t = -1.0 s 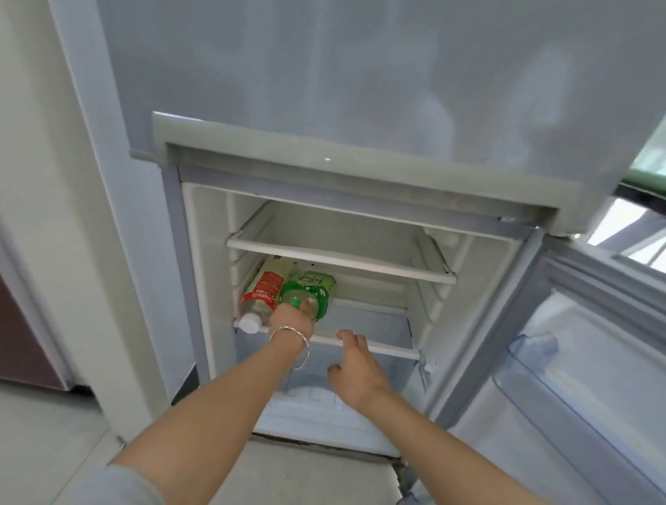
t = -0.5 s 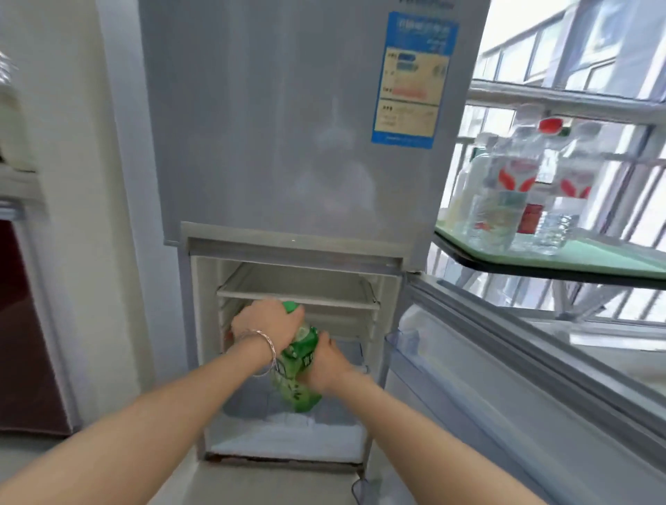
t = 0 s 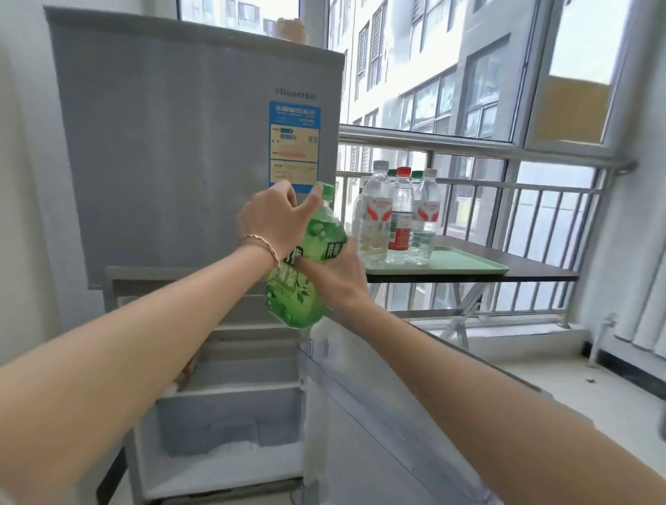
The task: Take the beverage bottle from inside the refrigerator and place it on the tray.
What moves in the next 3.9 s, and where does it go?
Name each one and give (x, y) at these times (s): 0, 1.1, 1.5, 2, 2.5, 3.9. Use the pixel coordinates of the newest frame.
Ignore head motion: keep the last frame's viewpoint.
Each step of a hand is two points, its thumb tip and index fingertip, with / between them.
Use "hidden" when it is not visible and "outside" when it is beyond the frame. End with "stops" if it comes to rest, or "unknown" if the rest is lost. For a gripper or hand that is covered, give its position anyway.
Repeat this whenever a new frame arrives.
green plum tea bottle: (305, 260) (411, 223) stops
white and red labelled grape tea bottle: (185, 373) (185, 373) (185, 373) (185, 373) (178, 359) (196, 373)
left hand: (319, 186)/(294, 212) (402, 241)/(385, 217) (395, 251)/(389, 208) (306, 281)/(309, 275) (191, 386)/(183, 375) (179, 341)/(170, 354)
right hand: (291, 260)/(330, 239) (423, 218)/(418, 205) (419, 231)/(421, 213) (315, 268)/(309, 264) (201, 386)/(214, 368) (207, 392)/(227, 355)

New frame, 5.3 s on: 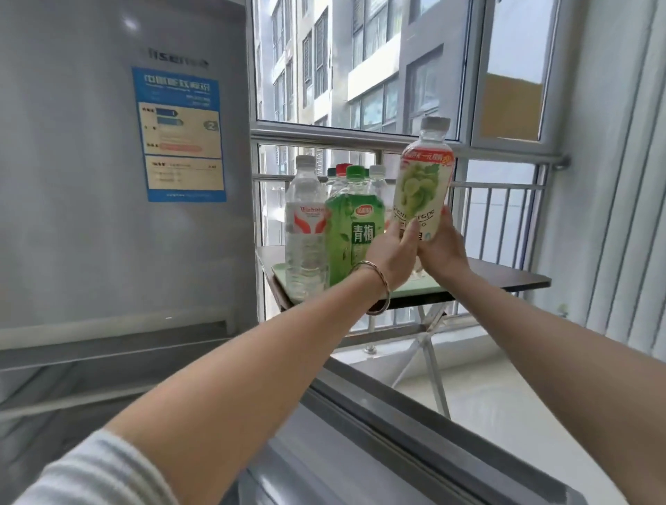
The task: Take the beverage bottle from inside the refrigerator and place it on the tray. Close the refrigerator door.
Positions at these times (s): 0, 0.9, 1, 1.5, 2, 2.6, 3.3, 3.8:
white and red labelled grape tea bottle: (421, 195) (399, 223) (399, 223) (399, 223) (399, 223) (399, 223) hidden hidden
grey lower refrigerator door: (359, 458) (359, 458) (386, 488) outside outside outside (146, 467) (158, 462)
left hand: (416, 218)/(409, 222) (361, 330)/(358, 334) (363, 355)/(343, 355) (332, 388)/(327, 356) (250, 421)/(245, 374) outside outside outside
right hand: (403, 231)/(426, 211) (395, 331)/(391, 336) (374, 381)/(367, 377) (355, 410)/(351, 433) (245, 460)/(216, 479) outside/(73, 418) (27, 475)/(72, 385) (53, 462)/(79, 369)

